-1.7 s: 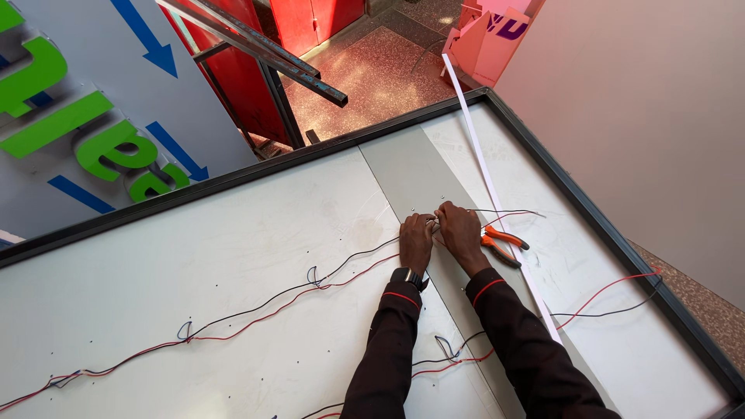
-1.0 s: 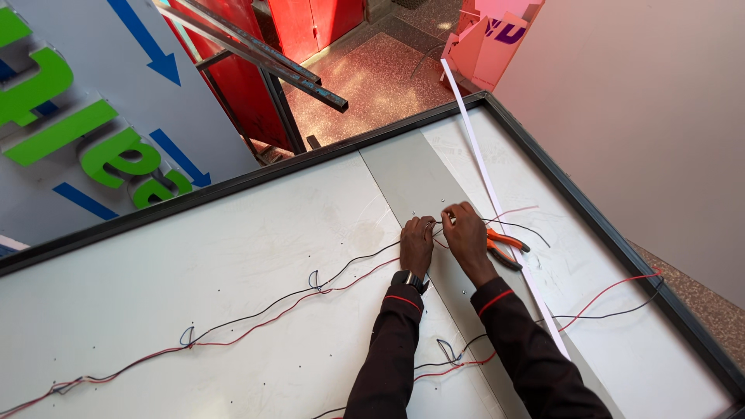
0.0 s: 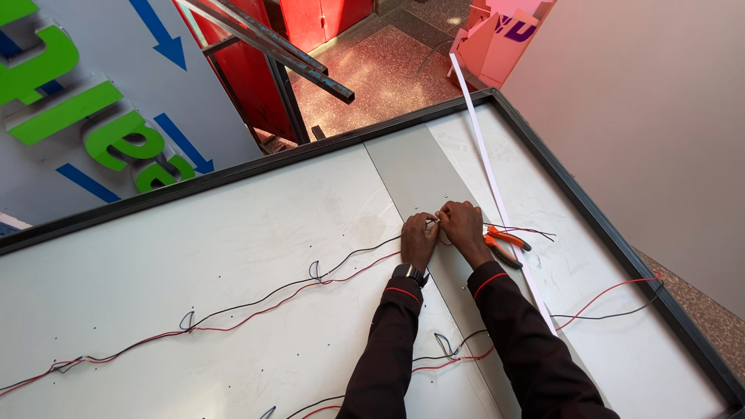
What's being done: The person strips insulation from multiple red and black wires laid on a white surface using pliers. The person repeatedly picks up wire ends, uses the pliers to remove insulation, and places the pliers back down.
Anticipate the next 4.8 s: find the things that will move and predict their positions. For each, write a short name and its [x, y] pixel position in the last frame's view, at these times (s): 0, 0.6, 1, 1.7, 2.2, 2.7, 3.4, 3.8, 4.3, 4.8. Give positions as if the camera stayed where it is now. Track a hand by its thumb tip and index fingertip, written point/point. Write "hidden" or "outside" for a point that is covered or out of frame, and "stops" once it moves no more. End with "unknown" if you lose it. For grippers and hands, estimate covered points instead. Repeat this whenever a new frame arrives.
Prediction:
right hand: [431, 211]/[435, 214] [441, 230]/[449, 216] [435, 222]/[437, 223] [446, 209]/[448, 214] [430, 219]/[433, 206] [431, 214]/[433, 223] [436, 227]/[434, 224] [427, 217]/[425, 217] [433, 221]/[429, 218] [434, 219]/[429, 216]

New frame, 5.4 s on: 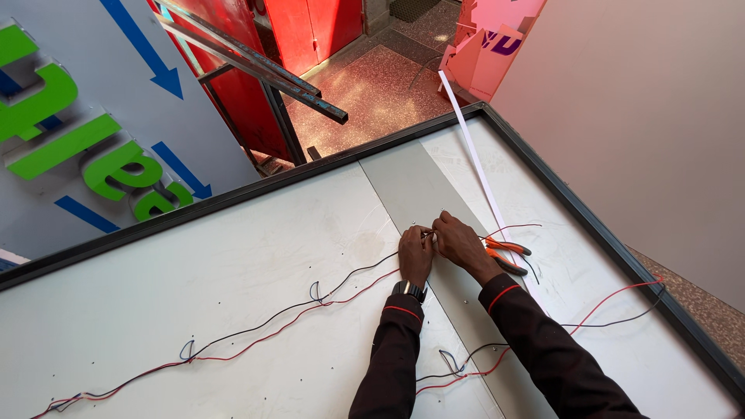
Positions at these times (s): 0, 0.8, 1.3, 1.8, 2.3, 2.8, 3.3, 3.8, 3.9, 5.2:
orange-handled pliers: [502, 250] [502, 250] [502, 250] [502, 253] [505, 279] [487, 259] [476, 243] [478, 241] [479, 241] [490, 283]
left hand: [435, 232]/[433, 228] [432, 232]/[434, 227] [418, 244]/[431, 224] [478, 259]/[467, 230] [471, 236]/[467, 237] [467, 226]/[469, 226] [470, 228]/[470, 232] [472, 229]/[472, 233] [472, 229]/[472, 234] [463, 251]/[472, 227]
right hand: [435, 235]/[431, 236] [426, 229]/[437, 241] [462, 279]/[467, 273] [484, 257]/[491, 247] [494, 280]/[489, 284] [469, 259]/[476, 256] [460, 254]/[468, 261] [463, 253]/[471, 261] [462, 253]/[470, 260] [473, 296]/[474, 291]

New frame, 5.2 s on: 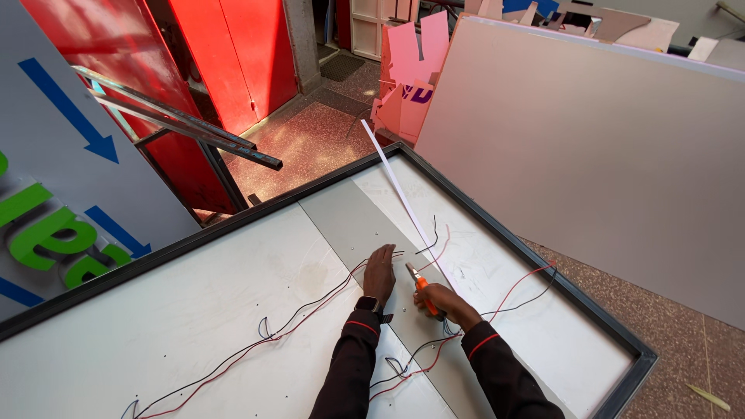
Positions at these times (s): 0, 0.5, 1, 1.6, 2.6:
short red and black wire offcuts: [439, 246] [439, 246] [434, 234] [427, 239] [379, 188]
left hand: [395, 262]/[399, 240] [333, 296]/[330, 289] [361, 338]/[357, 328] [362, 327]/[358, 318] [372, 267]/[373, 262]
right hand: [410, 301]/[412, 298] [409, 268]/[417, 287] [423, 238]/[441, 245] [429, 245]/[429, 246] [364, 270]/[365, 269]

